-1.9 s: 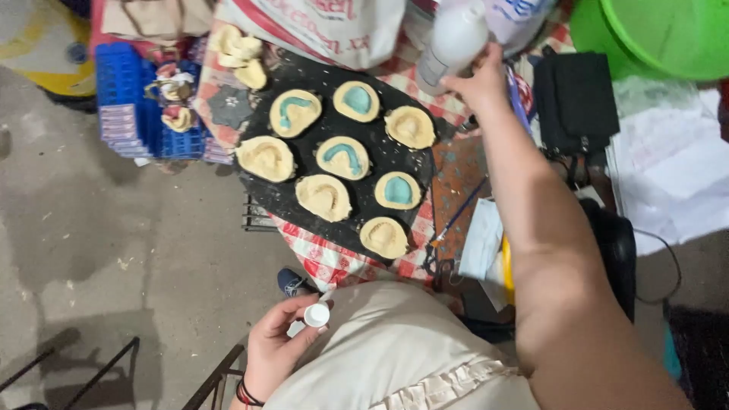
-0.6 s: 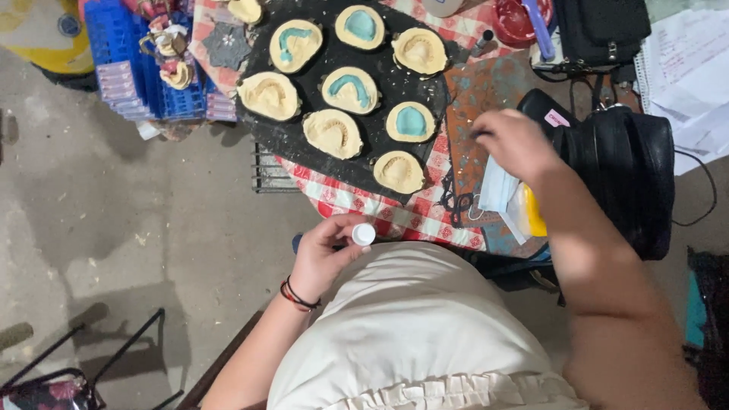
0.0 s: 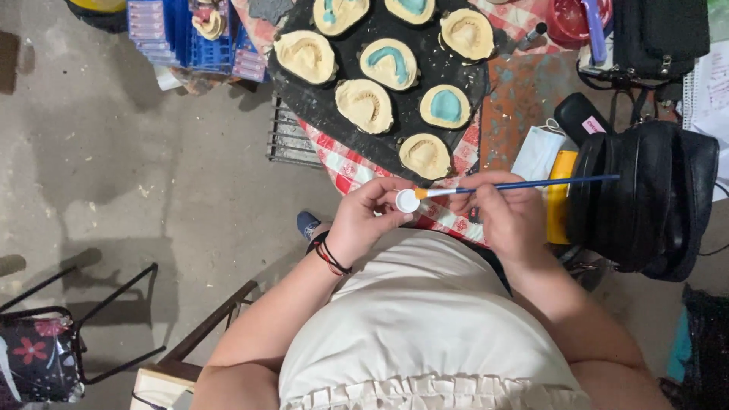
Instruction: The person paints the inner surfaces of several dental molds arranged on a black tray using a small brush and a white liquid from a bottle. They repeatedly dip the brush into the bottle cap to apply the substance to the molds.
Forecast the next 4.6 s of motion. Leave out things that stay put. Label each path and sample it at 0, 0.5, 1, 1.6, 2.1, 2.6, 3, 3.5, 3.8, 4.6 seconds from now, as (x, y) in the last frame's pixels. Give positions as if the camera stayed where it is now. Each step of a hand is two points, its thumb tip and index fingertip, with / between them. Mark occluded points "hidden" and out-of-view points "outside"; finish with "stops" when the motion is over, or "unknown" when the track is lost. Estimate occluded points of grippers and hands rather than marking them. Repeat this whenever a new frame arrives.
white bottle cap: (407, 200) (405, 206) (406, 202) (397, 216) (400, 216) (403, 217) (405, 215) (407, 214) (410, 215) (403, 207)
blue-handled paintbrush: (515, 186) (469, 215) (464, 202) (442, 127) (454, 107) (467, 113) (491, 110) (471, 169) (470, 161) (467, 198)
left hand: (416, 220)/(411, 183) (414, 223)/(412, 191) (413, 218)/(411, 189) (405, 229)/(402, 203) (407, 230)/(405, 205) (408, 229)/(409, 204) (409, 230)/(411, 205) (409, 228)/(411, 203) (412, 228)/(414, 204) (405, 222)/(407, 197)
right hand: (480, 185)/(462, 181) (439, 206)/(433, 204) (436, 198)/(429, 197) (428, 140)/(423, 140) (443, 118)/(436, 118) (452, 126)/(447, 126) (472, 120)/(468, 123) (456, 168)/(450, 165) (458, 163)/(450, 158) (452, 194)/(444, 190)

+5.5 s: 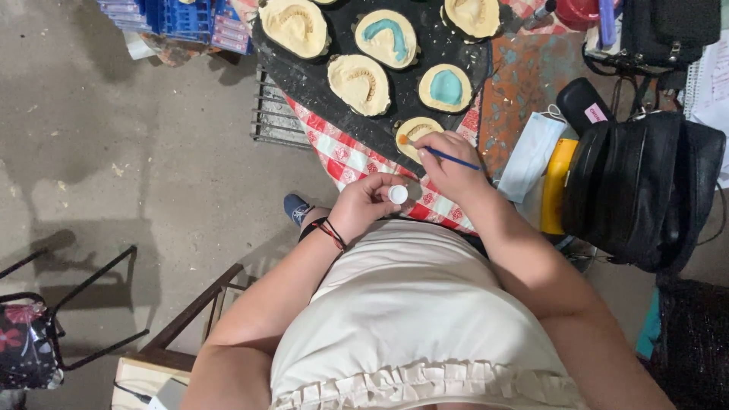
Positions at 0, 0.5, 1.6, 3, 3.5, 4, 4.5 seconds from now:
white bottle cap: (398, 194) (395, 193) (399, 196) (399, 181) (399, 178) (395, 184) (400, 188)
blue-handled paintbrush: (440, 154) (457, 149) (474, 124) (483, 165) (473, 151) (455, 124) (469, 135)
left hand: (400, 209)/(403, 183) (398, 209)/(400, 182) (404, 211)/(406, 184) (403, 198)/(403, 170) (400, 193)/(401, 168) (396, 199)/(399, 175) (404, 202)/(406, 177)
right hand: (420, 148)/(415, 147) (437, 151)/(437, 154) (450, 137)/(447, 141) (444, 162)/(435, 161) (442, 144)/(441, 157) (428, 123)/(425, 132) (437, 124)/(432, 124)

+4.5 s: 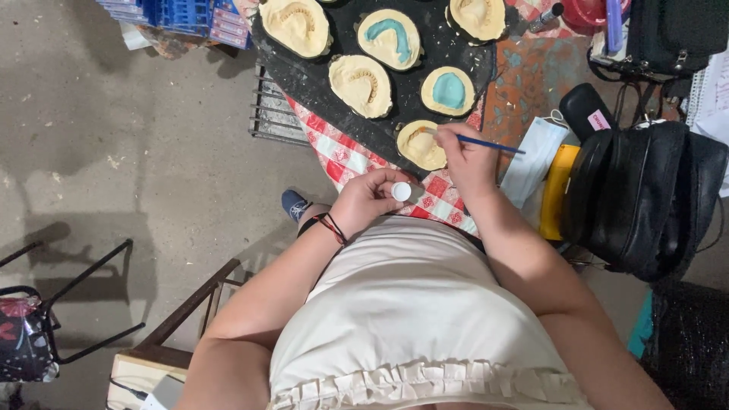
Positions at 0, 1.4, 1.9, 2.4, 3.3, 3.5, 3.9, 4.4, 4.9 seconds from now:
blue-handled paintbrush: (472, 140) (467, 138) (480, 98) (503, 147) (449, 119) (443, 116) (424, 118) (424, 118) (426, 105)
right hand: (439, 128)/(435, 128) (438, 126)/(435, 131) (448, 101)/(445, 109) (454, 139)/(448, 148) (429, 125)/(435, 124) (434, 122)/(441, 121) (420, 126)/(429, 123) (421, 127)/(432, 126) (422, 125)/(433, 128)

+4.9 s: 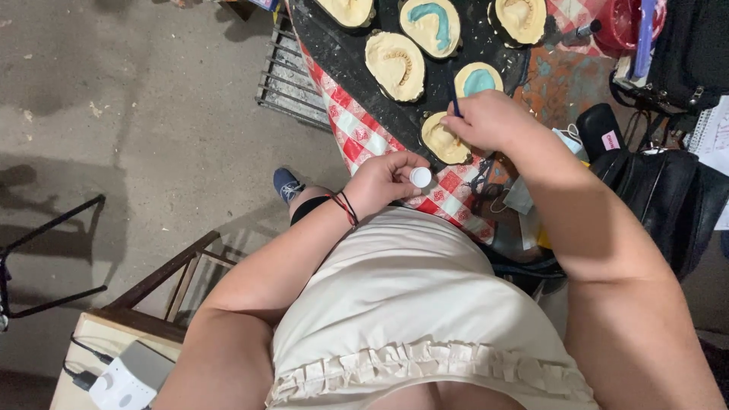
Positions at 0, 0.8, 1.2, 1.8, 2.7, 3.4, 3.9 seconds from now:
blue-handled paintbrush: (454, 100) (497, 167) (504, 125) (476, 111) (476, 118) (498, 177) (484, 117)
right hand: (448, 119)/(456, 124) (456, 167)/(446, 168) (478, 132)/(471, 138) (464, 121)/(464, 134) (466, 126)/(469, 132) (465, 168)/(451, 171) (464, 121)/(460, 123)

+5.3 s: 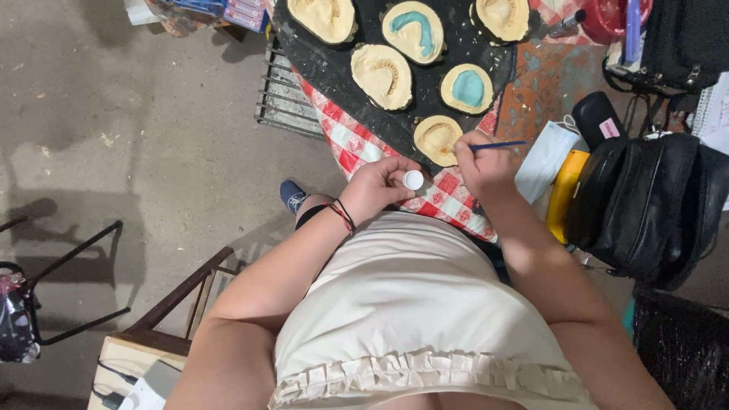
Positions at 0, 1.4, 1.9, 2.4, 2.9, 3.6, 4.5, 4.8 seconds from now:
blue-handled paintbrush: (484, 146) (476, 178) (465, 118) (478, 112) (474, 125) (471, 116) (485, 145) (481, 149)
left hand: (412, 196)/(418, 170) (425, 190)/(432, 164) (418, 193)/(422, 169) stops
right hand: (460, 142)/(457, 150) (439, 168)/(434, 174) (446, 125)/(453, 130) (453, 117)/(452, 125) (448, 127)/(451, 124) (451, 122)/(453, 123) (455, 137)/(453, 145) (450, 146)/(451, 154)

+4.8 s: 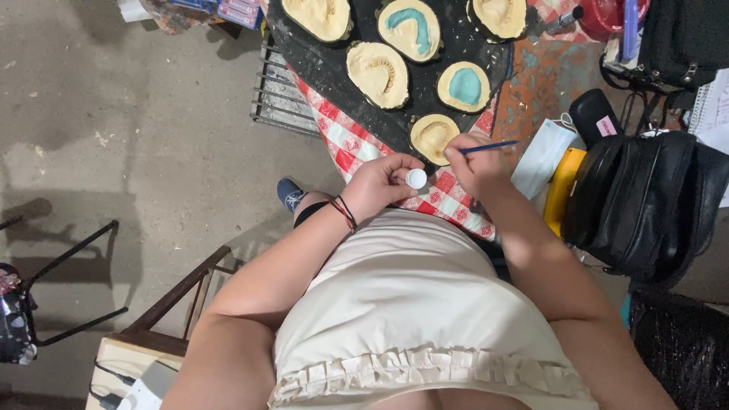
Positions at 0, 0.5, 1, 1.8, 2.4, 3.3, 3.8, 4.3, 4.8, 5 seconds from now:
blue-handled paintbrush: (478, 148) (477, 141) (499, 126) (486, 109) (469, 136) (465, 132) (474, 118) (512, 97) (514, 112) (507, 125)
right hand: (447, 145)/(448, 153) (439, 138)/(437, 137) (462, 140)/(460, 151) (460, 116)/(458, 123) (444, 130)/(442, 129) (433, 131)/(430, 131) (442, 120)/(438, 122) (477, 101)/(470, 105) (481, 117)/(476, 123) (487, 120)/(480, 121)

